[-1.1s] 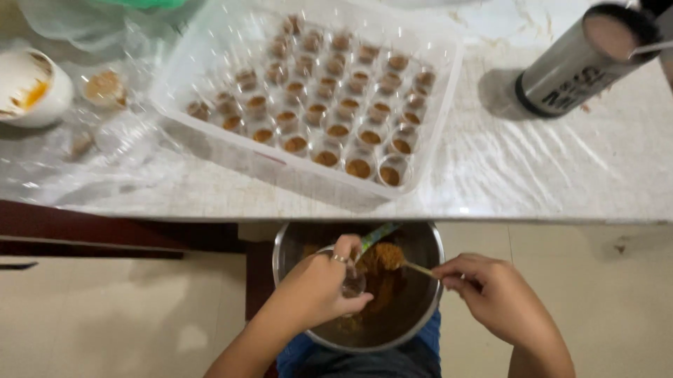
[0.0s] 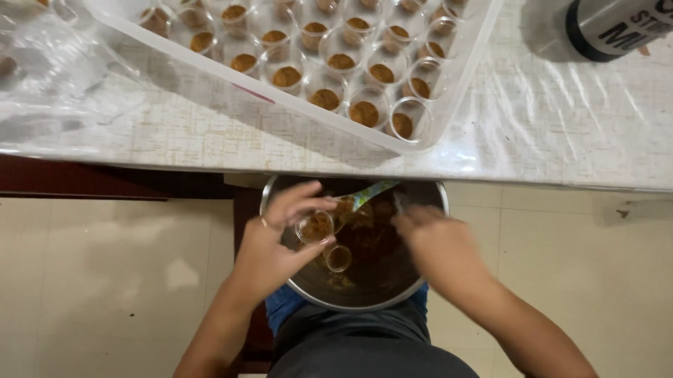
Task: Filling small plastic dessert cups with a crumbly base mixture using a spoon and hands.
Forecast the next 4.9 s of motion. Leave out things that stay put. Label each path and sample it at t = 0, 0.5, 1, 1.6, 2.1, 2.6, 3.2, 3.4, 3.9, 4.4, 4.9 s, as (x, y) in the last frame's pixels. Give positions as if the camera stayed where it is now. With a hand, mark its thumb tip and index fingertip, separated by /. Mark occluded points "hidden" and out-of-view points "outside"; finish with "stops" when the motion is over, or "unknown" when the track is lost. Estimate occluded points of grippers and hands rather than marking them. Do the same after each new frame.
small metal spoon: (399, 204) (375, 221) stops
clear plastic dessert cup: (314, 227) (328, 222) (348, 211) (354, 215) (330, 236) (334, 238) (362, 267) (376, 279) (399, 274) (391, 278) (400, 279)
crumb-coated clear plastic cup: (338, 258) (364, 244) (395, 227) (354, 213) (330, 235) (333, 239) (368, 269) (384, 282) (406, 274) (401, 281) (407, 279)
left hand: (334, 241)/(315, 184) (336, 250)/(338, 193) (326, 213)/(348, 184) (348, 213)/(353, 190) (326, 226)/(327, 218) (331, 232)/(322, 222) (328, 252)/(357, 187) (358, 339)/(364, 225) outside/(389, 265) (339, 326)/(364, 215) outside/(404, 304)
right hand: (415, 235)/(400, 219) (347, 260)/(336, 246) (400, 245)/(413, 224) (419, 246)/(424, 197) (413, 230)/(408, 197) (410, 225)/(402, 203) (403, 275)/(364, 177) (412, 243)/(366, 188) (408, 211)/(369, 206) (440, 239)/(397, 195) (411, 210)/(358, 214)

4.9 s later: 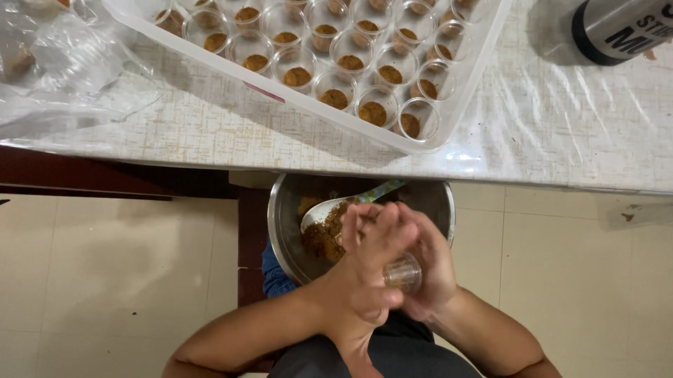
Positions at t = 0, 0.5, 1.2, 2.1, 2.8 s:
clear plastic dessert cup: (400, 274) (360, 285) (389, 286) (374, 282) (394, 272)
crumb-coated clear plastic cup: (406, 273) (367, 286) (396, 287) (383, 284) (398, 270)
left hand: outside/(403, 297) (339, 224)/(338, 170) (376, 350)/(383, 243) (325, 243)/(360, 187) outside/(422, 265)
right hand: (412, 205)/(358, 210) (380, 267)/(409, 189) (421, 251)/(408, 175) (413, 367)/(416, 302) (410, 225)/(366, 212)

